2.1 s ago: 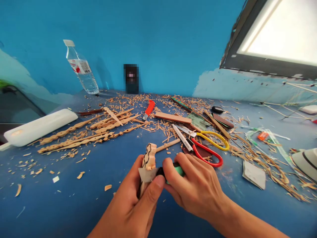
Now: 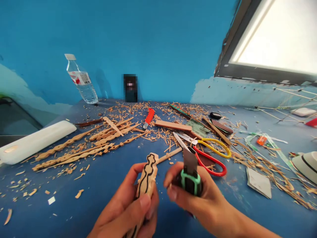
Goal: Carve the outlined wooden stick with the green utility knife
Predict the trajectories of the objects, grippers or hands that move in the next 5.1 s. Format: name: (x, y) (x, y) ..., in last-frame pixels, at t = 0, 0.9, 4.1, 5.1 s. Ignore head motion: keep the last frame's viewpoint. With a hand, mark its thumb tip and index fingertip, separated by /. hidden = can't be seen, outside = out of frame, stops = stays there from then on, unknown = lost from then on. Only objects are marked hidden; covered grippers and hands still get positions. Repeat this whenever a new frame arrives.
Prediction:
green and black utility knife: (191, 182) (172, 184) (161, 186) (170, 183)
right hand: (164, 196)/(170, 193) (167, 189)/(175, 200) (161, 191)/(159, 183) (168, 188)/(169, 199)

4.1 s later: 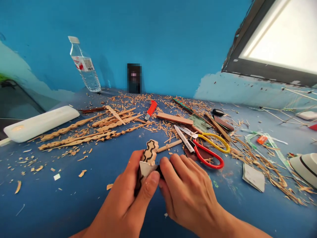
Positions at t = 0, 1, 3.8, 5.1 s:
green and black utility knife: (159, 171) (169, 168) (166, 172) (176, 178)
right hand: (160, 174)/(158, 168) (167, 172)/(167, 182) (161, 176)/(168, 182) (166, 197)/(159, 177)

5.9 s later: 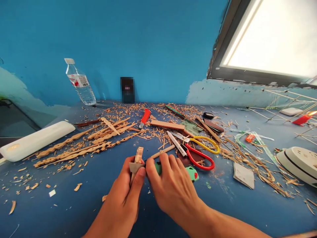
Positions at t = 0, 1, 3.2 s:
wooden stick with black wavy outline: (136, 169) (140, 183) hidden
green and black utility knife: (163, 170) (161, 178) (155, 189)
left hand: (146, 168)/(144, 161) (144, 181)/(146, 166) unknown
right hand: (156, 171)/(148, 163) (160, 180)/(163, 191) (152, 198)/(149, 192)

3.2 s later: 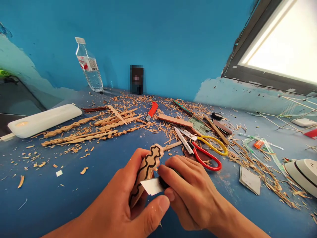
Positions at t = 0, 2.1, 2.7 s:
wooden stick with black wavy outline: hidden (142, 172) (149, 176)
green and black utility knife: (166, 181) (167, 173) (167, 172)
right hand: (165, 190)/(158, 183) (166, 177)/(161, 180) (168, 174)/(168, 187)

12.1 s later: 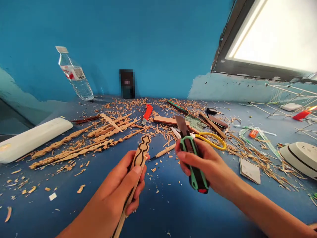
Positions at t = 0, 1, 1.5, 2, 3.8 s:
wooden stick with black wavy outline: (132, 183) (119, 182) hidden hidden hidden
green and black utility knife: (192, 157) (170, 143) (195, 155) (196, 151) (172, 168)
left hand: (145, 161)/(144, 164) (137, 159)/(139, 162) unknown
right hand: (176, 155)/(174, 150) (150, 144)/(152, 137) (188, 138)/(181, 136) (198, 136)/(183, 140) (166, 172)/(161, 161)

